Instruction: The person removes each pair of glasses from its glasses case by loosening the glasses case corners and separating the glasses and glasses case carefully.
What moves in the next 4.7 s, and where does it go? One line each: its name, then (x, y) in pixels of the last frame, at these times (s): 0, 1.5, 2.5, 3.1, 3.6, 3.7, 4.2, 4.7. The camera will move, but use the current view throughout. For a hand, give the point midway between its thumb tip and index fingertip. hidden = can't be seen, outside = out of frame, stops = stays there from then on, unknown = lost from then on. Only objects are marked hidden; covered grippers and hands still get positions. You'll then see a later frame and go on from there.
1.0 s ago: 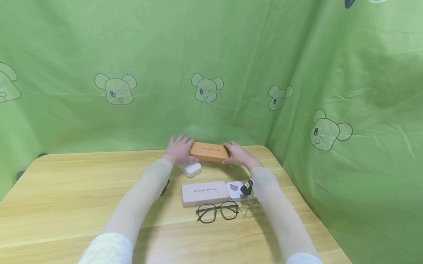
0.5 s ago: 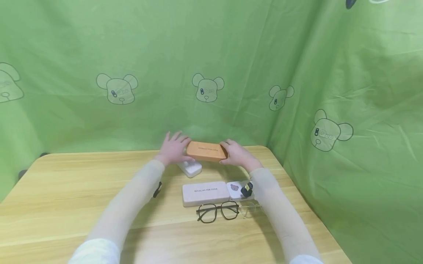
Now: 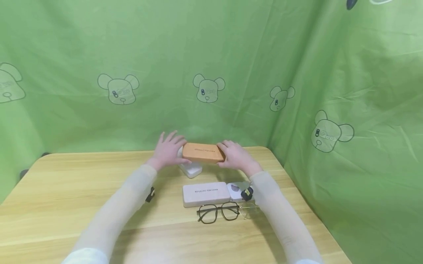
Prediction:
orange glasses case: (203, 153) (180, 165) (163, 178) (158, 183) (156, 191) (156, 192) (157, 196) (156, 197)
left hand: (199, 150) (174, 164) (158, 177) (152, 182) (151, 189) (151, 192) (151, 196) (151, 199)
right hand: (227, 154) (207, 165) (191, 175) (186, 181) (184, 188) (184, 189) (185, 193) (185, 194)

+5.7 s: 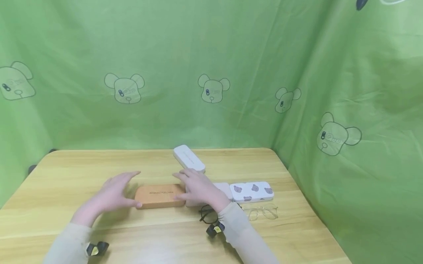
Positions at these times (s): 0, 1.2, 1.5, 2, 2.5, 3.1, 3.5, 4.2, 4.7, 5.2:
left hand: (152, 186) (153, 189) (156, 194) stops
right hand: (184, 184) (170, 193) (171, 194) (171, 195) (171, 195) (171, 192) (171, 188) (171, 185) (173, 182) (171, 181)

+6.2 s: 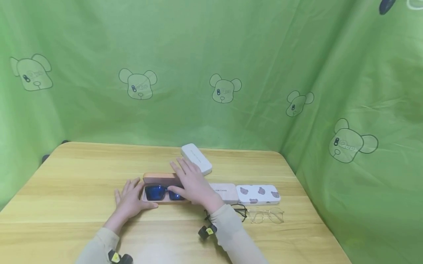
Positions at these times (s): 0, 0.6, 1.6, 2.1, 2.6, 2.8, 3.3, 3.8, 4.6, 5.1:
right hand: (181, 173) (182, 170) (172, 190) (172, 191) (174, 190) (174, 190) (175, 189) (176, 188) (177, 189) (178, 195)

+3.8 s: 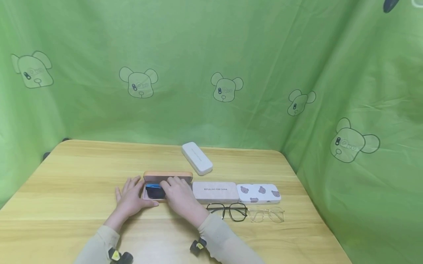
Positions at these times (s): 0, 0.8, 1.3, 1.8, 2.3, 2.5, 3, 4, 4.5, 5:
blue-lens sunglasses: (165, 191) (166, 191) (167, 198) (168, 205) (168, 211) (169, 211) (170, 212) (172, 214) stops
right hand: (177, 187) (178, 188) (178, 193) (179, 200) (180, 204) (180, 205) (181, 206) (182, 207) (184, 202) (182, 196)

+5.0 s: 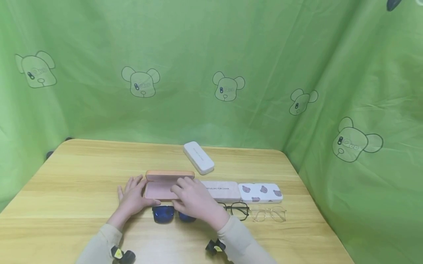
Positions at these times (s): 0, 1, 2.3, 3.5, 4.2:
right hand: (184, 195) (182, 177) (180, 165) (179, 175) (179, 179)

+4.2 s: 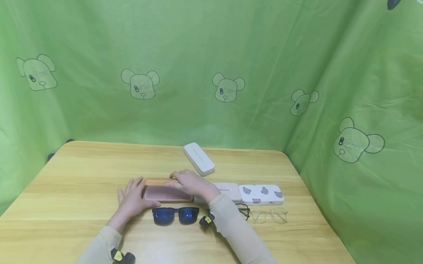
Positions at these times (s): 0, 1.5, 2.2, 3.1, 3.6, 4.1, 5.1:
right hand: (179, 180) (179, 187) (180, 190) (181, 192) (181, 190) (185, 190) (206, 167)

